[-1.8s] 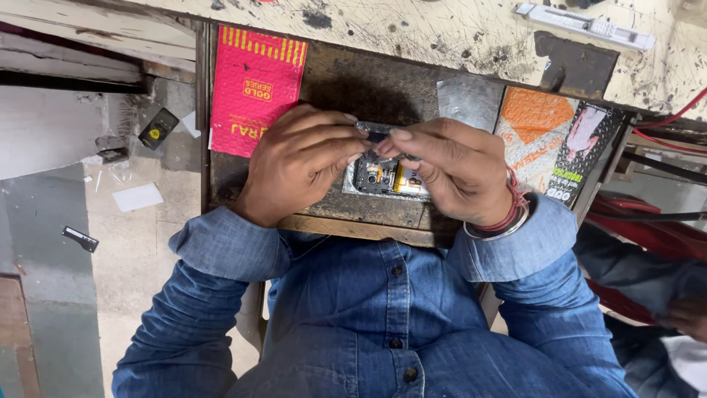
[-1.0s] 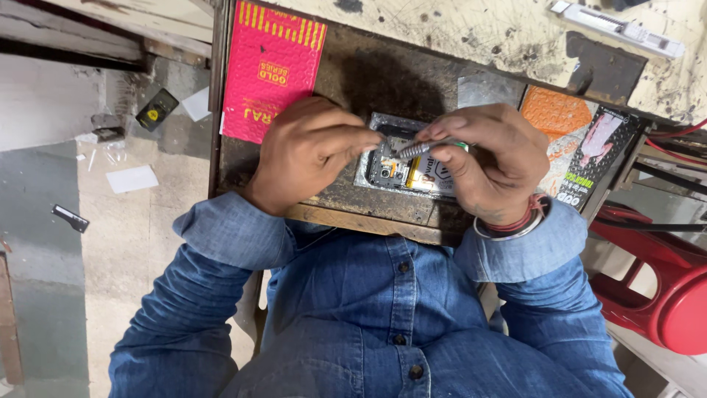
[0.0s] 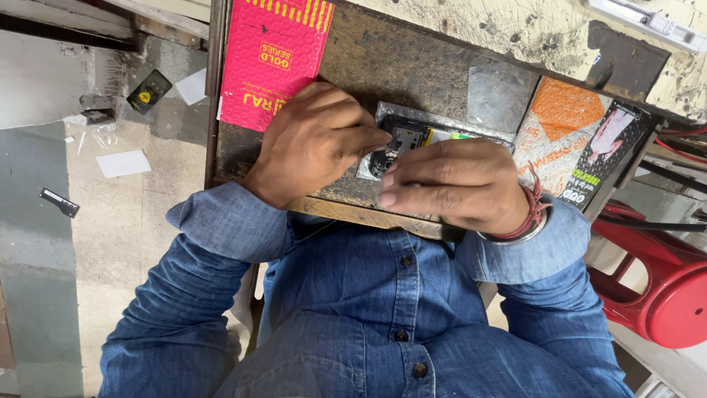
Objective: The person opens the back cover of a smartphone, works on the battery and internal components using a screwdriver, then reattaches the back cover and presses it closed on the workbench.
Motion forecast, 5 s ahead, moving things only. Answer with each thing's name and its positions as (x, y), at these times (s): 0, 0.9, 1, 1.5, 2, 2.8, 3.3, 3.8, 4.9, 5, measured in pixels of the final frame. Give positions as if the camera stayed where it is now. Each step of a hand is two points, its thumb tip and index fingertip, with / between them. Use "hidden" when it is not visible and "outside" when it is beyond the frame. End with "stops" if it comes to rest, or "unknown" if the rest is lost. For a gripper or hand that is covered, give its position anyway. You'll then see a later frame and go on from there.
small metal precision screwdriver: hidden hidden hidden hidden hidden hidden (401, 156) (403, 155) (439, 125) (437, 123)
left hand: (370, 150)/(381, 138) (370, 151)/(378, 136) (374, 150)/(379, 135) (365, 148)/(378, 136) (375, 152)/(379, 136) (366, 140)/(379, 136) (365, 137)/(379, 130) (375, 140)/(379, 133) (372, 138)/(375, 126) (370, 135)/(375, 124)
right hand: (399, 202)/(387, 199) (396, 211)/(378, 212) (400, 220)/(388, 221) (397, 201)/(381, 197) (406, 200)/(390, 202) (409, 173)/(397, 159) (415, 158)/(408, 136) (413, 158)/(406, 137) (458, 129)/(476, 106) (458, 128)/(475, 107)

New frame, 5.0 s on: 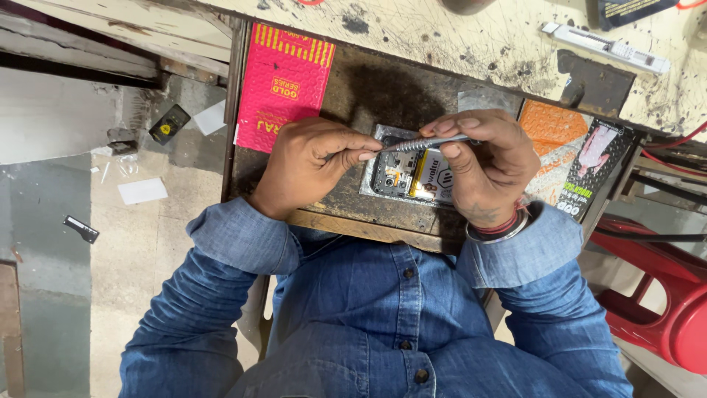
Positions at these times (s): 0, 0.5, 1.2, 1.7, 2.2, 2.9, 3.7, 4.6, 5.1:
small metal precision screwdriver: (429, 142) (442, 129) (460, 126) (467, 146) (418, 183) hidden hidden hidden hidden
left hand: (370, 154)/(375, 144) (368, 159)/(373, 145) outside (386, 161)/(389, 108) (390, 209)/(394, 130) (391, 205)/(396, 133) (387, 197)/(394, 132) (384, 192)/(394, 137) (379, 197)/(394, 139)
right hand: (448, 145)/(462, 126) (464, 134)/(483, 116) (464, 130)/(479, 114) (474, 144)/(498, 111) (419, 185)/(421, 163) (400, 243)/(385, 238) (395, 235)/(377, 238) (397, 227)/(379, 231) (404, 239)/(387, 242)

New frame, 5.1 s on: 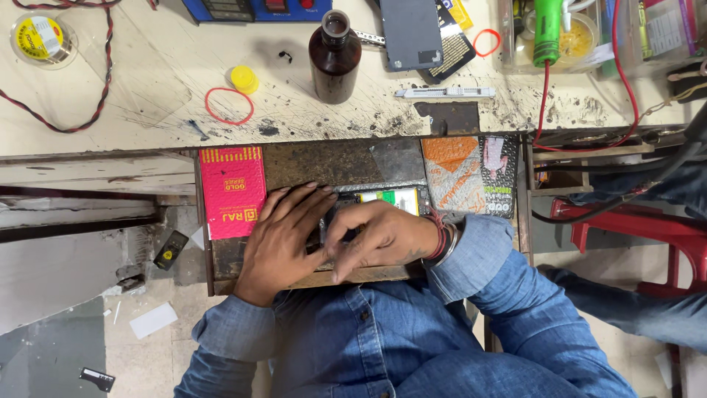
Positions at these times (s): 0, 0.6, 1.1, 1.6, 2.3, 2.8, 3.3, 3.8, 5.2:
small metal precision screwdriver: hidden hidden hidden hidden (339, 228) (340, 226) (339, 228) (353, 208) (360, 186)
left hand: (334, 244)/(329, 195) (334, 246)/(329, 199) (339, 249)/(333, 205) (338, 250)/(328, 228) (336, 250)/(326, 230) (336, 249)/(327, 232) (336, 249)/(328, 232) (333, 247)/(332, 237) (338, 244)/(339, 228)
right hand: (350, 267)/(337, 274) (348, 262)/(331, 261) (354, 231)/(334, 235) (348, 228)/(336, 221) (346, 224)/(338, 216) (345, 223)/(339, 215) (345, 226)/(339, 216) (364, 202)/(364, 191) (372, 178)/(370, 165)

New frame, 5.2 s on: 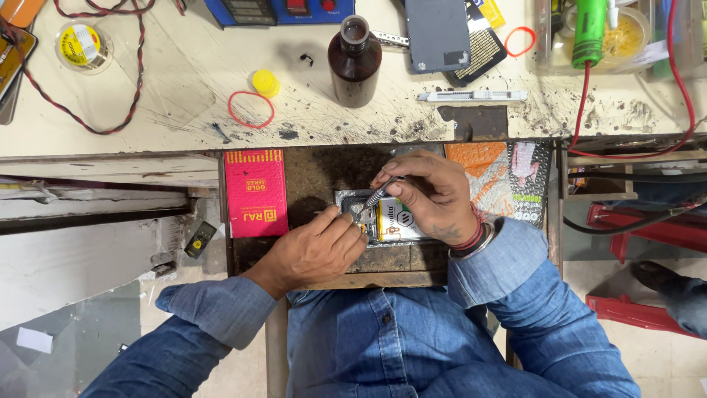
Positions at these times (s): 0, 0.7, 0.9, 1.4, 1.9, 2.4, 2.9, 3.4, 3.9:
small metal precision screwdriver: (379, 193) (389, 183) (387, 184) (393, 183) (475, 193) (492, 229) (489, 233) (486, 238) (468, 257)
left hand: (355, 248)/(357, 232) (272, 99)/(268, 95) (279, 93)/(269, 96) (281, 120)/(273, 102) (372, 256)/(363, 191) (368, 251)/(359, 196) stops
right hand: (391, 186)/(389, 172) (400, 179)/(400, 162) (400, 181)/(399, 163) (405, 179)/(406, 161) (490, 190)/(515, 164) (504, 232)/(531, 214) (502, 236)/(524, 219) (494, 245)/(513, 229) (468, 287)/(470, 280)

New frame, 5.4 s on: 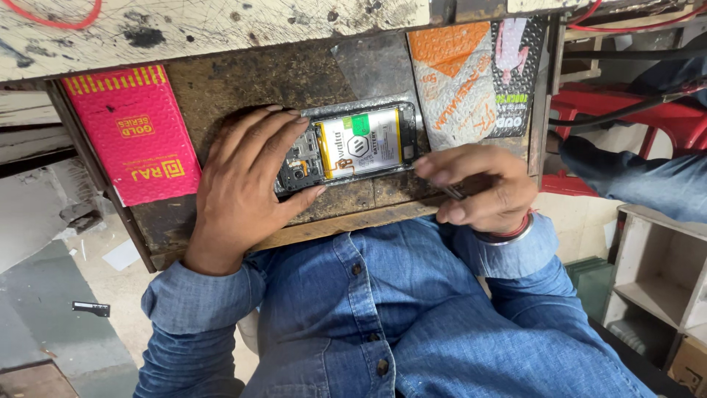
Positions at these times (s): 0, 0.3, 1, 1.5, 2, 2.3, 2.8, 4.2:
small metal precision screwdriver: (446, 187) (442, 180) (446, 181) (446, 181) (449, 178) (459, 157) (455, 113) (439, 102)
right hand: (454, 218)/(455, 210) (453, 205)/(453, 198) (460, 199)/(457, 196) (459, 200)/(457, 194) (448, 188)/(460, 184) (468, 162)/(490, 135) (467, 116)/(501, 104) (457, 128)/(449, 114)

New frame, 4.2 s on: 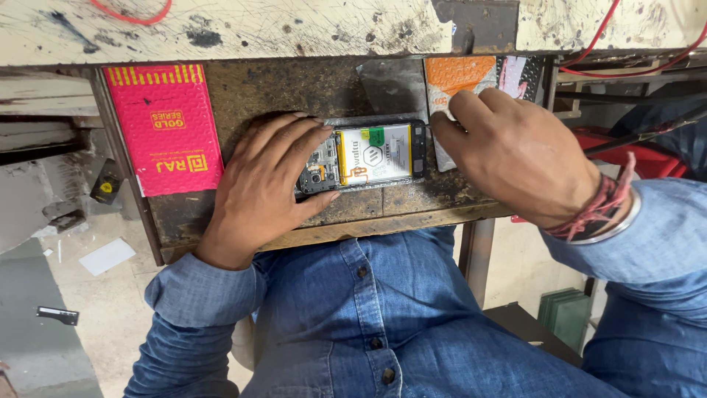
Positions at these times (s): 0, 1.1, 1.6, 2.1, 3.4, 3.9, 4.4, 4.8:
right hand: (468, 146)/(461, 133) (454, 143)/(444, 132) (456, 139)/(441, 123) (454, 142)/(446, 125) (459, 133)/(447, 117) (451, 130)/(442, 117) (465, 141)/(450, 116) (470, 146)/(449, 130)

